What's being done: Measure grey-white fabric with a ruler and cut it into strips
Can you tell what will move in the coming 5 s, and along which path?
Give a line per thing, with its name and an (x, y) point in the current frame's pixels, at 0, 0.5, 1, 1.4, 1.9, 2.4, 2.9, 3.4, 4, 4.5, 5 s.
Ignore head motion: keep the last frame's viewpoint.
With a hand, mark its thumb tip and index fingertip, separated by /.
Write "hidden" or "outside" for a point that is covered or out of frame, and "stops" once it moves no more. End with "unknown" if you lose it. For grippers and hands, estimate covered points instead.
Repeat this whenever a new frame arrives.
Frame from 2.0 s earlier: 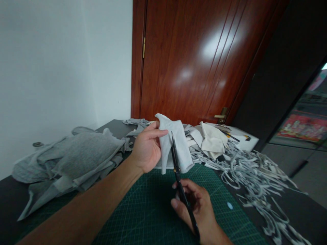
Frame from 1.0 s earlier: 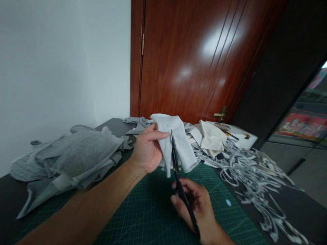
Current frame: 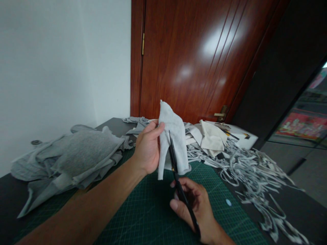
grey-white fabric piece: (173, 140) (175, 141) (175, 141) (175, 142) (175, 142) (175, 142) (175, 144) (170, 144) (170, 145) (171, 143) (177, 146)
left hand: (169, 124)/(165, 123) (170, 126)/(169, 125) (170, 126)/(165, 126) (171, 128)/(166, 128) (171, 128)/(166, 128) (169, 128)/(166, 127) (169, 127)/(166, 126) (165, 133)/(166, 122) (167, 125)/(169, 118) (165, 119)/(170, 115) (168, 119)/(173, 119)
right hand: (168, 203)/(171, 189) (172, 204)/(171, 188) (170, 206)/(170, 190) (171, 203)/(170, 189) (169, 196)/(171, 192) (167, 194)/(170, 193) (165, 198)/(169, 194) (164, 202)/(168, 199) (165, 202)/(171, 204) (166, 203)/(170, 198) (170, 204)/(172, 189)

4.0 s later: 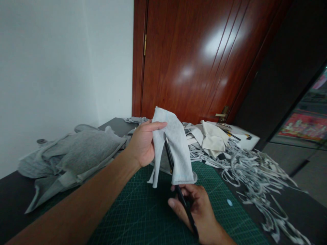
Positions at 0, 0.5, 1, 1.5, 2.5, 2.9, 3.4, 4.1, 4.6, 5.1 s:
black scissors: (174, 178) (176, 176) (180, 172) (180, 173) (180, 173) (180, 171) (180, 171) (181, 170) (183, 168) (184, 167)
grey-white fabric piece: (172, 144) (173, 143) (179, 145) (180, 147) (180, 147) (182, 149) (182, 149) (187, 150) (190, 150) (191, 150)
left hand: (169, 125)/(171, 118) (167, 119)/(172, 115) (170, 119)/(176, 119) (170, 121)/(176, 121) (171, 120)/(177, 121) (172, 123)/(179, 124) (172, 122)/(179, 124) (178, 127)/(182, 130) (183, 131)/(184, 137) (183, 132)/(186, 138)
right hand: (167, 200)/(173, 202) (168, 201)/(172, 196) (172, 202)/(174, 188) (172, 199)/(174, 191) (171, 198)/(175, 197) (173, 199)/(176, 192) (170, 196)/(176, 198) (173, 195)/(177, 194) (174, 192)/(179, 193) (173, 190)/(179, 191)

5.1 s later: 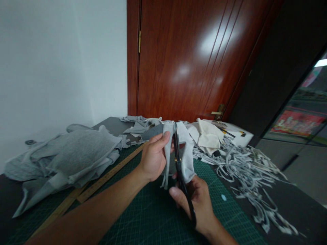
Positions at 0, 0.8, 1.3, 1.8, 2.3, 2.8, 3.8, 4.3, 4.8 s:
black scissors: (178, 165) (176, 165) (139, 205) (183, 168) (184, 161) (188, 162) (198, 148) (182, 142) (179, 150)
grey-white fabric piece: (184, 148) (181, 148) (165, 172) (145, 199) (116, 210) (117, 212) (175, 162) (179, 173) (179, 180)
narrow grey-white fabric strip: hidden (165, 163) (146, 163) (121, 176) (113, 157) hidden hidden hidden hidden
left hand: (176, 130)/(179, 136) (167, 130)/(172, 134) (143, 141)/(158, 143) (141, 177)/(140, 168) (118, 159)/(120, 151) (154, 172)/(141, 164) (163, 154)/(159, 141) (172, 169)/(176, 170) (169, 180)/(179, 175)
right hand: (167, 188)/(174, 189) (164, 188)/(176, 194) outside/(150, 239) (187, 205)/(183, 188) (178, 168)/(184, 171) (181, 173)/(185, 174) (187, 155)/(193, 160) (190, 162)/(187, 155) (190, 170)/(188, 165)

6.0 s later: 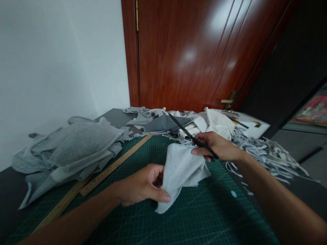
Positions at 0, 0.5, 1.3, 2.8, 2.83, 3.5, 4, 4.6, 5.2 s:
black scissors: (191, 137) (194, 133) (172, 165) stops
grey-white fabric piece: (182, 170) (173, 177) (153, 127) (161, 131) (161, 131) (162, 129) (162, 129) (163, 132) (158, 134)
left hand: (172, 208)/(176, 186) (166, 157)/(163, 147) (152, 130)/(151, 111) (164, 147)/(166, 125) (164, 147)/(166, 125) (167, 146)/(167, 123) (167, 145)/(167, 123) (166, 141)/(169, 128) (160, 124)/(160, 126)
right hand: (191, 157)/(193, 149) (185, 143)/(190, 143) (167, 203)/(166, 180) (167, 195)/(166, 178) (167, 195)/(166, 179) (169, 190)/(167, 178) (168, 188)/(167, 175) (168, 189)/(166, 177) (167, 192)/(165, 178)

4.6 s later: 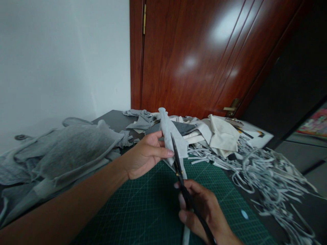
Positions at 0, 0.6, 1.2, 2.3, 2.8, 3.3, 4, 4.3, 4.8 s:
black scissors: (180, 178) (179, 179) (178, 180) (186, 174) (185, 175) (182, 177) (179, 180) (179, 181) (177, 183)
grey-white fabric piece: (173, 143) (168, 144) (165, 148) (167, 155) (175, 156) (170, 140) (173, 147) (172, 148) (169, 149)
left hand: (178, 155)/(179, 138) (169, 133)/(169, 135) (166, 137)/(163, 128) (174, 143)/(170, 112) (178, 155)/(181, 123) (177, 146)/(169, 112) (170, 161)/(176, 143) (160, 142)/(170, 141) (167, 136)/(170, 139)
right hand: (178, 213)/(173, 194) (178, 218)/(172, 195) (178, 221)/(173, 192) (183, 208)/(178, 187) (182, 210)/(176, 191) (178, 214)/(175, 196) (176, 220)/(172, 194) (176, 221)/(173, 195) (175, 226)/(174, 207)

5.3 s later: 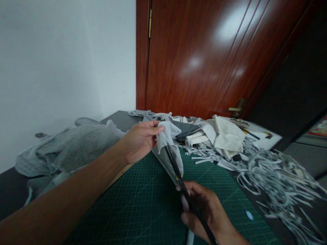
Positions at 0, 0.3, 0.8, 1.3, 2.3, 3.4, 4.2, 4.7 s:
grey-white fabric piece: (169, 147) (167, 150) (166, 150) (165, 152) (168, 144) (164, 143) (167, 135) (169, 141)
left hand: (169, 130)/(166, 129) (169, 135)/(166, 131) (171, 140)/(178, 122) (167, 128)/(164, 128) (163, 119)/(159, 119) (161, 121)/(153, 115) (166, 123)/(153, 120) (166, 125)/(155, 127)
right hand: (178, 218)/(178, 197) (178, 218)/(177, 199) (180, 219)/(176, 201) (183, 220)/(175, 201) (181, 219)/(177, 201) (182, 233)/(175, 195) (182, 229)/(176, 194) (180, 220)/(175, 196)

